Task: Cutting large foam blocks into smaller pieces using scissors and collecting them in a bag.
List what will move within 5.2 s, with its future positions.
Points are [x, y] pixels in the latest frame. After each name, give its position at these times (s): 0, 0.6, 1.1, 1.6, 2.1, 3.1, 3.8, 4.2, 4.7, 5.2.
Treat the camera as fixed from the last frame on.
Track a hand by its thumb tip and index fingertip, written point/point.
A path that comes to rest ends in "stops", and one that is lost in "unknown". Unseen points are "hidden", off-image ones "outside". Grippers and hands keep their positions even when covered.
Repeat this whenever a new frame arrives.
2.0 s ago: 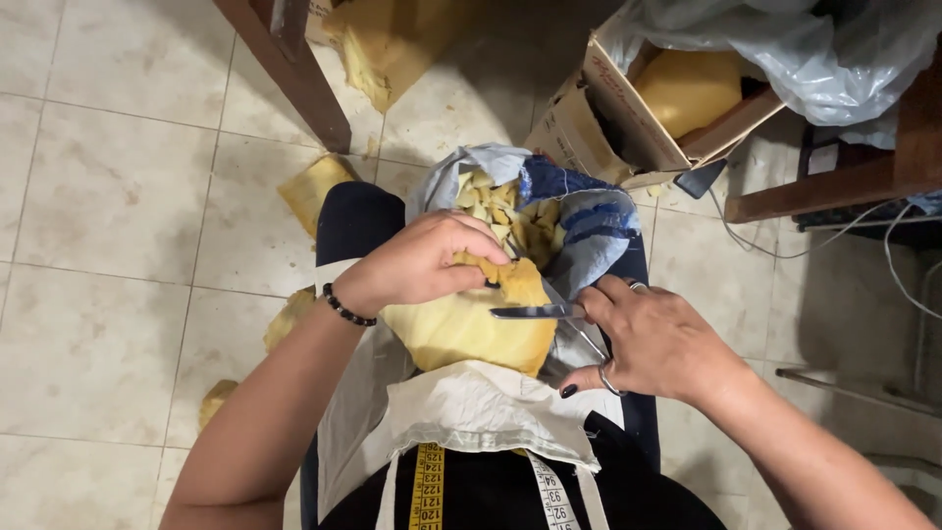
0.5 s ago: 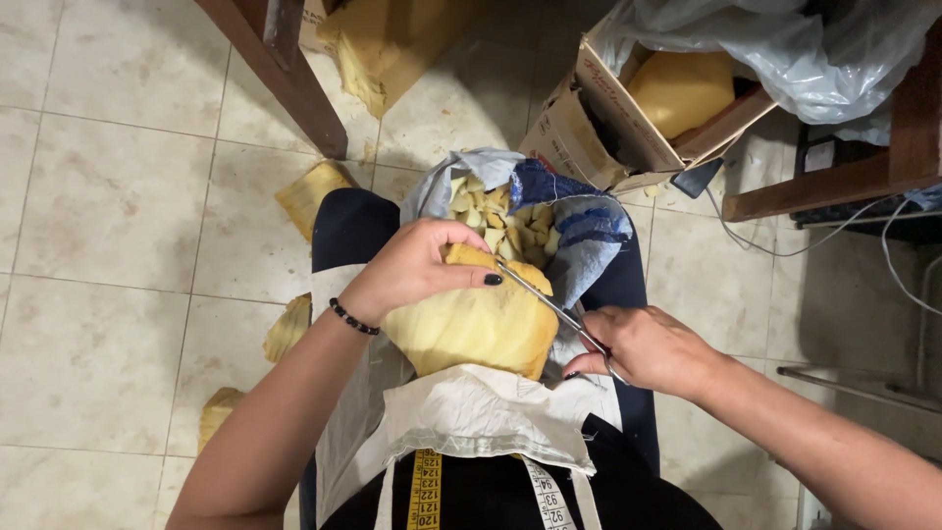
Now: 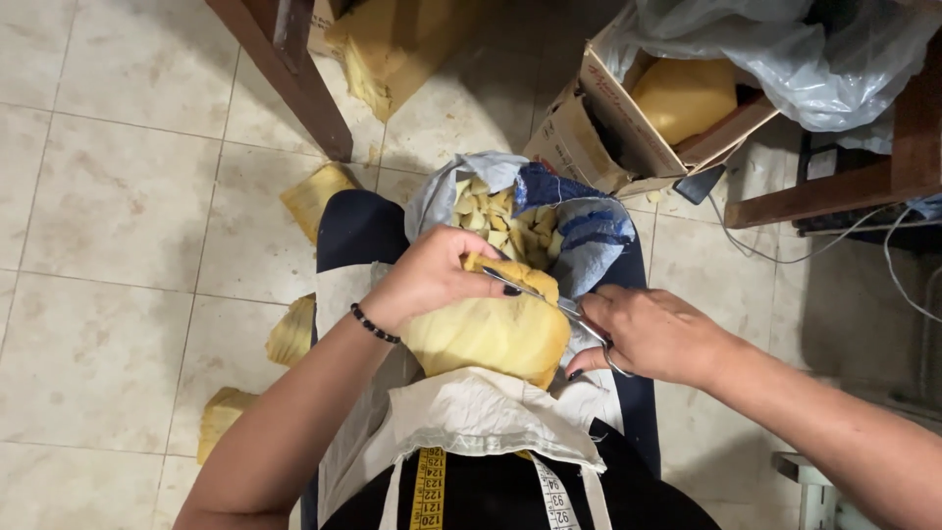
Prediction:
large yellow foam block: [484, 324] [468, 312] [489, 326] [497, 307] [514, 330] [516, 329] [525, 317] [503, 314] [500, 321] [502, 324]
metal scissors: [568, 309] [585, 303] [572, 307] [586, 294] [583, 300] [597, 304] [601, 290] [587, 290] [563, 306] [557, 294]
left hand: [510, 299]/[500, 270] [465, 281]/[483, 224] [493, 300]/[493, 190] [487, 269]/[487, 233] [489, 294]/[504, 269] [497, 313]/[510, 287] [502, 286]/[500, 241] [513, 283]/[512, 245] [518, 292]/[518, 266] [518, 295]/[510, 273]
right hand: [572, 371]/[599, 330] [596, 380]/[624, 326] [569, 378]/[600, 323] [589, 349]/[617, 330] [591, 376]/[611, 299] [617, 383]/[627, 304] [607, 345]/[633, 324] [593, 375]/[616, 291] [568, 364]/[592, 329] [557, 358]/[583, 309]

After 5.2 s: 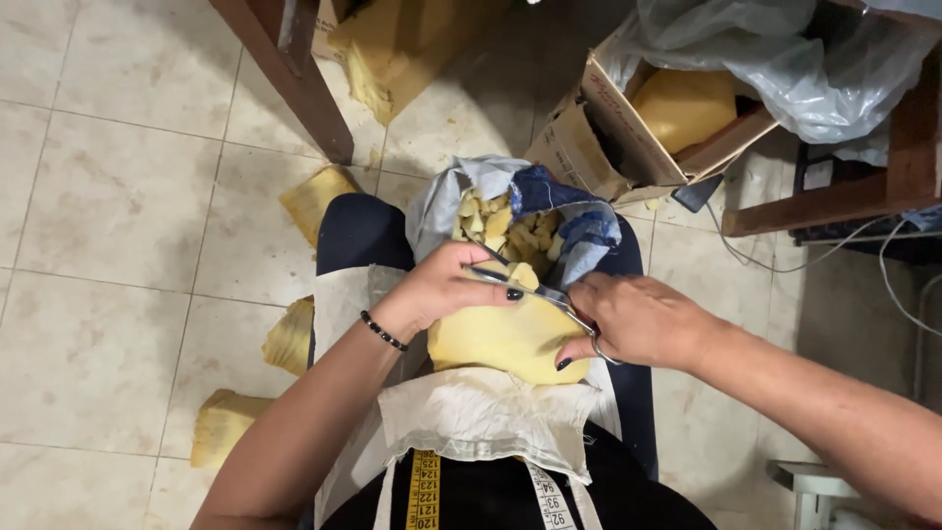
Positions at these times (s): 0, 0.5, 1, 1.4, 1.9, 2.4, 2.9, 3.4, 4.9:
large yellow foam block: [505, 330] [505, 317] [505, 336] [495, 319] [494, 315] [491, 319] [498, 330] [493, 315] [454, 329]
metal scissors: [559, 300] [581, 299] [581, 327] [555, 312] [596, 310] [555, 314] [546, 316] [563, 298] [570, 296]
left hand: [521, 301]/[513, 278] [517, 287]/[514, 260] [502, 325]/[504, 292] [496, 297]/[486, 271] [482, 307]/[479, 260] [487, 296]/[480, 264] [504, 311]/[500, 278] [473, 285]/[464, 259] [475, 307]/[474, 243]
right hand: [558, 364]/[584, 315] [593, 356]/[617, 338] [592, 403]/[609, 338] [560, 365]/[590, 343] [603, 383]/[629, 315] [556, 372]/[588, 331] [547, 381]/[571, 320] [569, 352]/[596, 336] [508, 357]/[516, 328]

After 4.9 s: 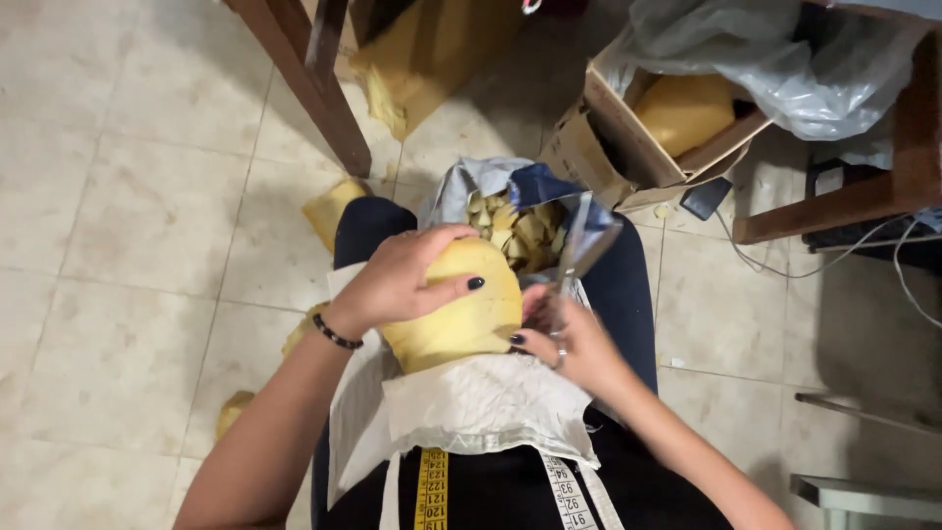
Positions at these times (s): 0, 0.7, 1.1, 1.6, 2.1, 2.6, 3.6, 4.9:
large yellow foam block: [456, 305] [473, 305] [464, 299] [465, 304] [469, 302] [449, 296] [470, 310] [401, 293]
metal scissors: [567, 278] [542, 290] [558, 291] [558, 295] [548, 290] [579, 299] [538, 302] [682, 252]
left hand: [475, 283]/[475, 227] [496, 270]/[495, 260] [487, 263]/[482, 252] [493, 278]/[496, 258] [502, 270]/[503, 257] [475, 278]/[488, 252] [512, 285]/[510, 266] [407, 342]/[422, 340]
right hand: [508, 335]/[516, 310] [534, 346]/[573, 321] [560, 342]/[586, 331] [559, 360]/[575, 311] [546, 342]/[576, 322] [586, 362]/[598, 328] [528, 353]/[558, 328] [607, 275]/[635, 283]

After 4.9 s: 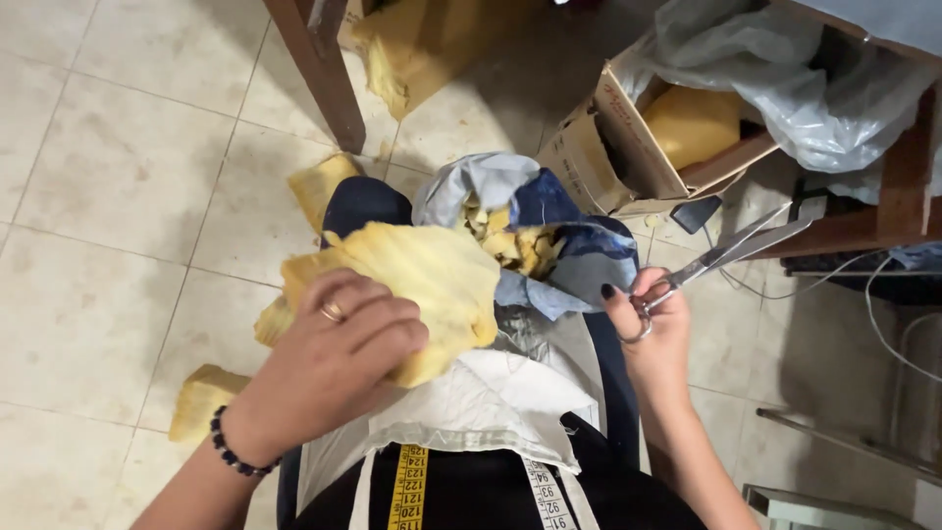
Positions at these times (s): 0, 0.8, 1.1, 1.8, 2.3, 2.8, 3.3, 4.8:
large yellow foam block: [400, 291] [432, 253] [420, 284] [429, 296] [453, 265] [457, 251] [415, 281] [429, 282]
metal scissors: [689, 274] [716, 285] [616, 283] [571, 296] [509, 309] [519, 290] [514, 315] [540, 313]
left hand: [402, 344]/[419, 344] [423, 297]/[430, 295] [404, 369]/[392, 364] [470, 316]/[481, 241] [468, 254]/[479, 212] [486, 236]/[494, 193] [452, 259]/[474, 216] [466, 254]/[481, 215]
right hand: [609, 289]/[637, 300] [622, 300]/[643, 298] [555, 338]/[557, 263] [521, 375]/[540, 309] [486, 363]/[506, 330] [494, 336]/[512, 343] [494, 373]/[528, 345] [522, 379]/[551, 355]

